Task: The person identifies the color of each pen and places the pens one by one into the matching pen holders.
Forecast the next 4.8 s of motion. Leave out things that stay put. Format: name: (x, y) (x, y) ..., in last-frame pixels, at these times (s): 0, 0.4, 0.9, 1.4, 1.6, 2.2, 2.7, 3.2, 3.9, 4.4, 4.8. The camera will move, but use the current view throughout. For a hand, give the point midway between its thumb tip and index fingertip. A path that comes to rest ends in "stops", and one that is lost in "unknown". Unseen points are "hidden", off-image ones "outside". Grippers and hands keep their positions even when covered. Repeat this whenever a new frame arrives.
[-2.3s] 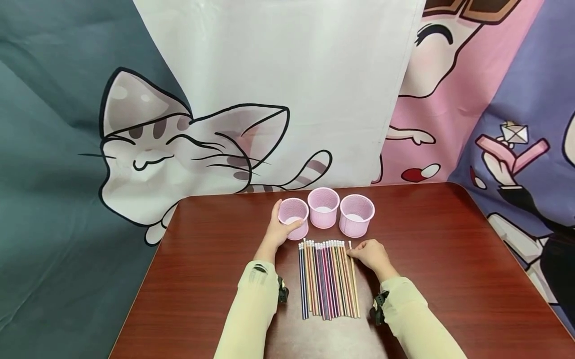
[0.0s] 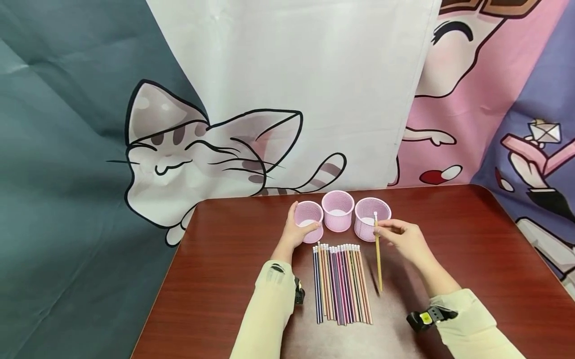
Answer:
yellow pencil: (378, 252) (380, 243) (381, 237) (382, 224) (384, 215) (389, 195) (388, 181) (387, 168) (384, 195) (381, 204) (382, 205)
right hand: (376, 228) (379, 220) (381, 214) (383, 201) (386, 192) (390, 171) (392, 157) (392, 149) (397, 182) (391, 195) (393, 196)

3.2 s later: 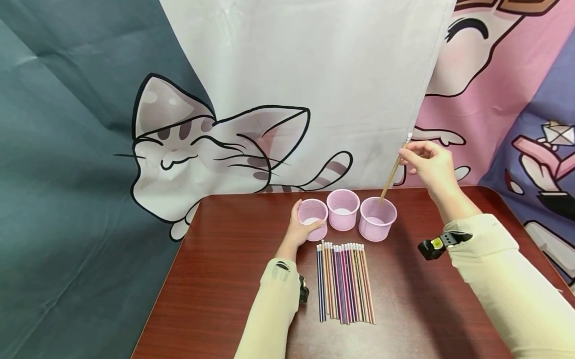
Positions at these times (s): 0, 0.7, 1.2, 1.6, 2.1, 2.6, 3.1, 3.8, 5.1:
yellow pencil: (395, 168) (390, 195) (387, 204) (388, 205) stops
right hand: (401, 148) (404, 182) (398, 195) (400, 196) (401, 198) (402, 200) (414, 205) (376, 250) (369, 261)

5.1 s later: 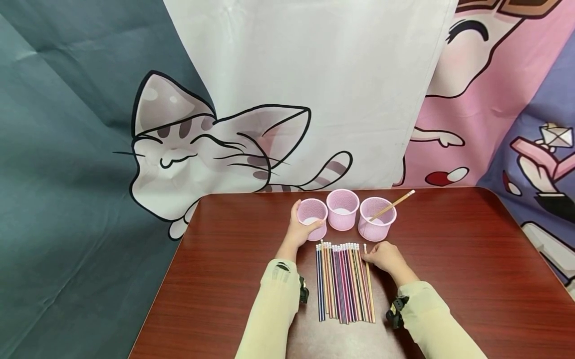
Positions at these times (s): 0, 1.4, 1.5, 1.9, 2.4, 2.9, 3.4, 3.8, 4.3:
yellow pencil: (369, 283) (375, 275) (374, 271) (373, 264) (376, 250) (379, 236) (383, 220) (385, 208) (391, 192)
right hand: (368, 261) (368, 250) (366, 247) (365, 239) (372, 224) (377, 211) (385, 196) (390, 186) (400, 175)

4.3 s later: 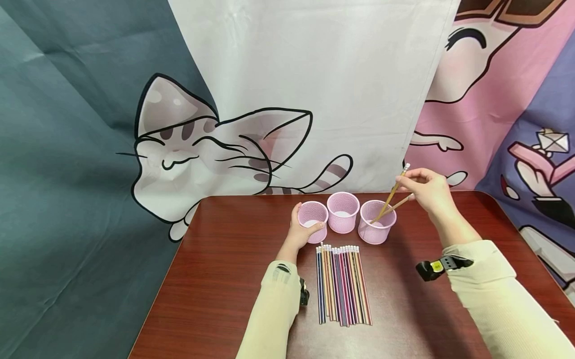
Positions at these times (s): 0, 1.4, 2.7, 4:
yellow pencil: (392, 194) (394, 212) (389, 211) (389, 211)
right hand: (400, 178) (409, 206) (393, 229) (361, 266)

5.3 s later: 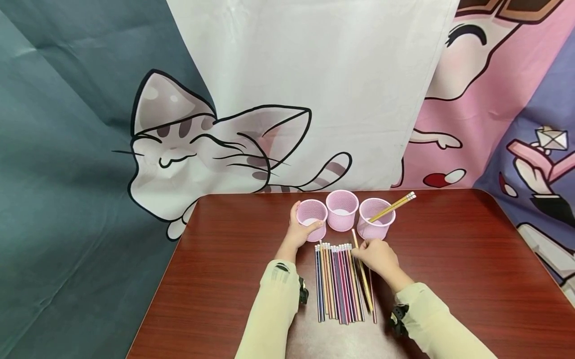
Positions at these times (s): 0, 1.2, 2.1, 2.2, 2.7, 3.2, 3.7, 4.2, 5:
yellow pencil: (362, 270) (380, 213) (409, 196) (407, 198) (397, 210) stops
right hand: (359, 254) (384, 198) (424, 181) (419, 188) (412, 204) (406, 208) (406, 209) (360, 242) (355, 267)

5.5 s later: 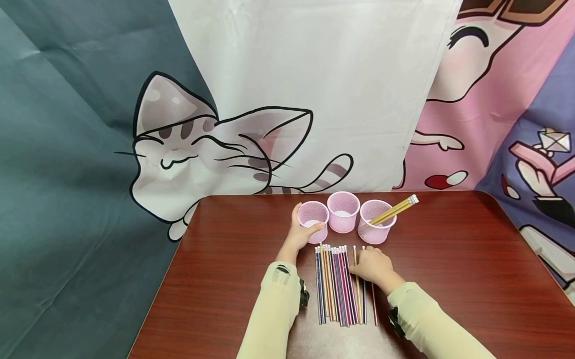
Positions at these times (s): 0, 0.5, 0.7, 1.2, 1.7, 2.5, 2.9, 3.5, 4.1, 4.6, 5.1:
yellow pencil: (358, 284) (358, 284) (360, 285) (358, 274) (365, 256) (376, 235) (384, 217) (402, 187) (395, 213) stops
right hand: (355, 268) (357, 271) (357, 272) (356, 259) (363, 241) (375, 214) (387, 196) (410, 180) (404, 207) (406, 211) (411, 209)

